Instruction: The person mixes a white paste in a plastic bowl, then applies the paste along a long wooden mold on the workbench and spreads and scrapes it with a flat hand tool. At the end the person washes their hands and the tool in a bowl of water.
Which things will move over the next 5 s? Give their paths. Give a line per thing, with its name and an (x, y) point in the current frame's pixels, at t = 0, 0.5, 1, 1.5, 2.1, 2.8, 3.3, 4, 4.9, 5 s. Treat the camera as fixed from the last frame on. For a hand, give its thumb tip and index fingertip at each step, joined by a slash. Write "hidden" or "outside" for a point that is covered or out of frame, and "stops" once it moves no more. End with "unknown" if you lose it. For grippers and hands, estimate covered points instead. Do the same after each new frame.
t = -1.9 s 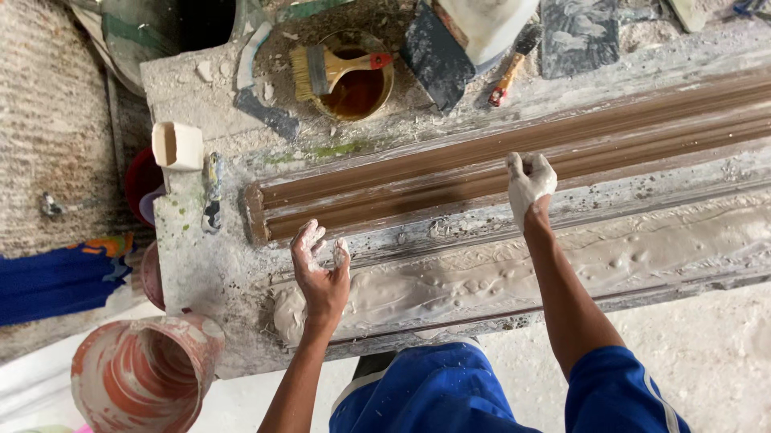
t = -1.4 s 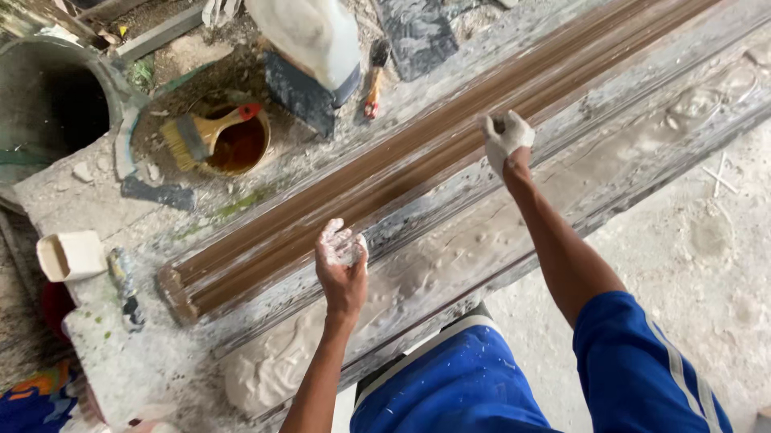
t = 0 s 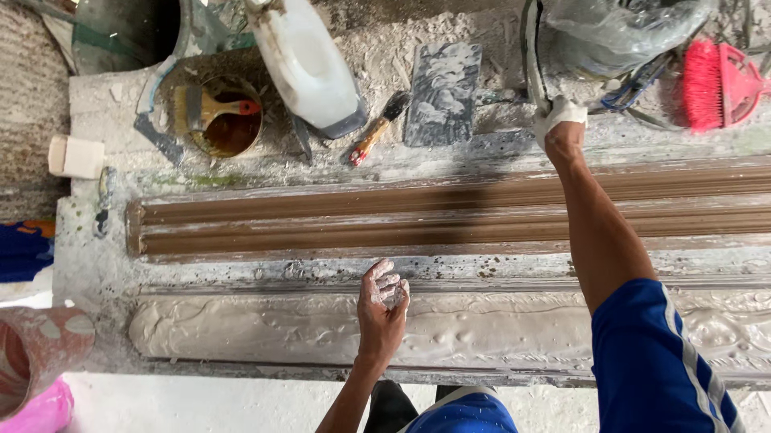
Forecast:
curved flat plaster scraper: (534, 58) (323, 292) (133, 316) (123, 305) (120, 300) (130, 296) (158, 299) (255, 294) (463, 291) (490, 290)
left hand: (406, 288)/(387, 264) (306, 297)/(281, 264) (165, 354)/(139, 349) (150, 334)/(135, 329) (125, 330)/(107, 329) (136, 324)/(113, 326) (153, 329)/(135, 329) (258, 327)/(239, 328) (450, 326)/(428, 328) (479, 325)/(453, 330)
right hand: (537, 102)/(545, 106) (397, 285)/(406, 286) (156, 252)/(172, 259) (121, 251)/(127, 243) (132, 254)/(137, 249) (141, 250)/(145, 251) (176, 248)/(190, 255) (273, 243)/(285, 248) (468, 227)/(475, 233) (492, 226)/(499, 232)

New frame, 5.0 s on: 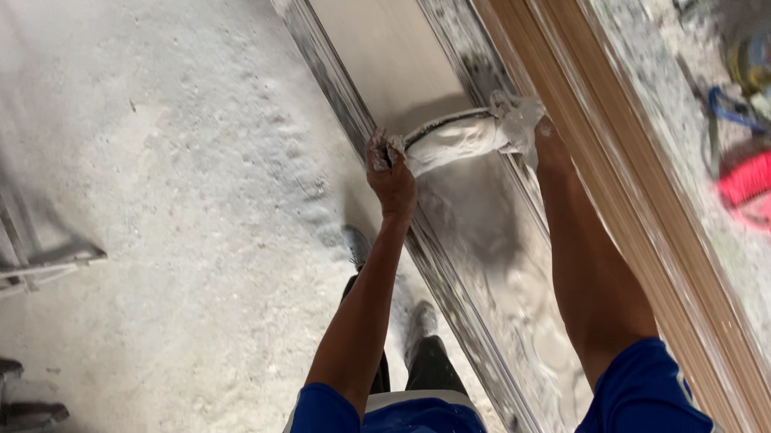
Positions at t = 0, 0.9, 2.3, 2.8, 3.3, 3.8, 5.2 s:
curved flat plaster scraper: (445, 120) (588, 378) outside outside outside (672, 284) outside
left hand: (397, 134)/(376, 110) (551, 412)/(533, 391) outside outside outside (589, 364)/(614, 302) outside
right hand: (505, 104)/(498, 121) (647, 354)/(632, 357) outside outside outside (635, 423)/(624, 417) outside

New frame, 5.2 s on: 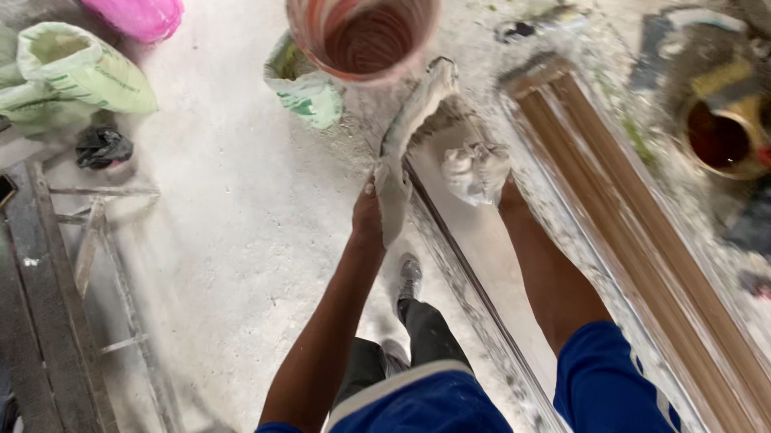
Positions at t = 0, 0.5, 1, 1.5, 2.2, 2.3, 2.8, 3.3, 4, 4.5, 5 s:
curved flat plaster scraper: (412, 114) (433, 109) (485, 92) (481, 41) (419, 115) (411, 128) (427, 108) (399, 117) (443, 133) (451, 141) (446, 146)
left hand: (371, 168)/(388, 148) (391, 155)/(406, 150) (426, 154)/(441, 161) (422, 113)/(424, 104) (371, 168)/(373, 146) (378, 184)/(376, 158) (417, 176)/(421, 162) (385, 191)/(384, 174) (424, 179)/(422, 160) (417, 168)/(415, 149) (404, 163)/(401, 144)
right hand: (462, 135)/(461, 130) (476, 105)/(477, 99) (465, 131)/(445, 130) (496, 134)/(472, 134) (468, 189)/(467, 169) (463, 185)/(458, 175) (470, 148)/(478, 132) (481, 57)/(487, 43) (450, 140)/(445, 142) (515, 120)/(514, 102) (492, 108)/(492, 107)

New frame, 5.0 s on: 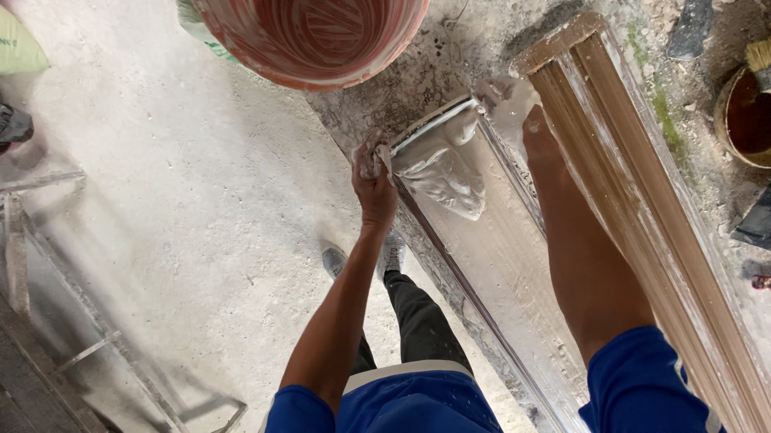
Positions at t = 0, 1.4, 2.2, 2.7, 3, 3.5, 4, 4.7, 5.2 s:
curved flat plaster scraper: (431, 123) (454, 150) (535, 266) (591, 360) (627, 424) outside outside outside outside
left hand: (382, 151)/(375, 126) (406, 180)/(391, 157) (490, 291)/(477, 273) (547, 378)/(531, 361) outside/(570, 425) outside outside outside outside
right hand: (487, 68)/(485, 64) (513, 105)/(511, 118) (595, 246)/(583, 245) (642, 348)/(629, 337) (675, 415)/(661, 401) outside outside outside outside

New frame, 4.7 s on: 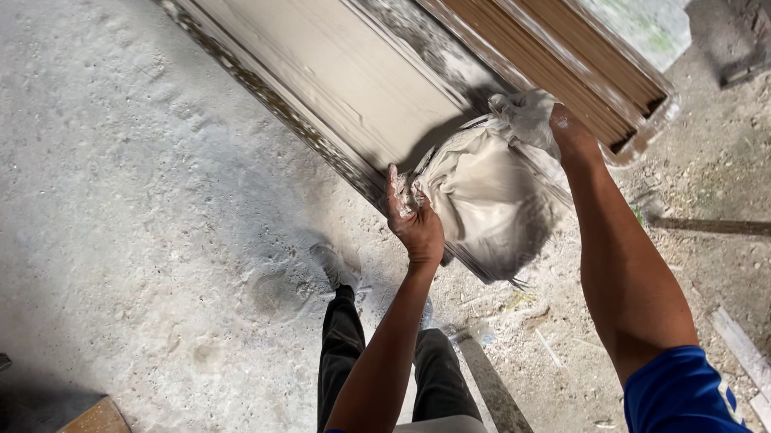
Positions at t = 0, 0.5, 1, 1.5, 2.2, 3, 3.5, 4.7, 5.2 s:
curved flat plaster scraper: (455, 136) (510, 212) (608, 285) (758, 193) (121, 143) outside outside outside outside
left hand: (421, 181)/(390, 160) (481, 259)/(460, 237) (571, 310)/(581, 284) (687, 234)/(660, 233) (125, 196)/(151, 190) outside outside outside outside
right hand: (504, 104)/(500, 101) (578, 185)/(558, 182) (548, 280)/(526, 273) (684, 239)/(663, 231) (761, 205)/(737, 201) outside outside outside outside

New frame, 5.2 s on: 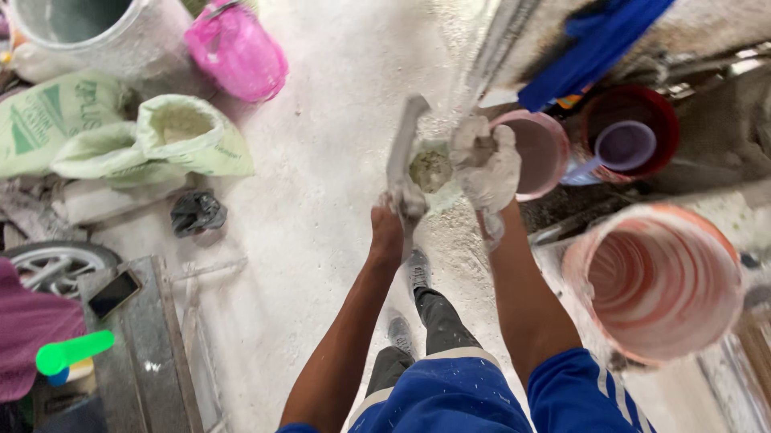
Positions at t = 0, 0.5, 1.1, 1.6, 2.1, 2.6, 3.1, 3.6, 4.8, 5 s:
curved flat plaster scraper: (401, 150) (439, 218) (604, 268) (634, 332) (660, 311) (713, 309) (752, 370) (687, 308) (688, 333) (670, 347)
left hand: (392, 184)/(407, 193) (475, 268)/(478, 244) (629, 365)/(624, 342) (608, 403)/(609, 382) (678, 383)/(669, 354) (706, 371)/(689, 345) (732, 407)/(730, 407) (663, 378)/(681, 359) (646, 380)/(640, 349) (619, 393)/(622, 365)
right hand: (508, 131)/(490, 128) (555, 288)/(540, 284) outside/(686, 431) (695, 323)/(699, 318) (739, 402)/(730, 379) outside (720, 392)/(713, 368) outside (654, 386)/(638, 384) (694, 363)/(674, 357)

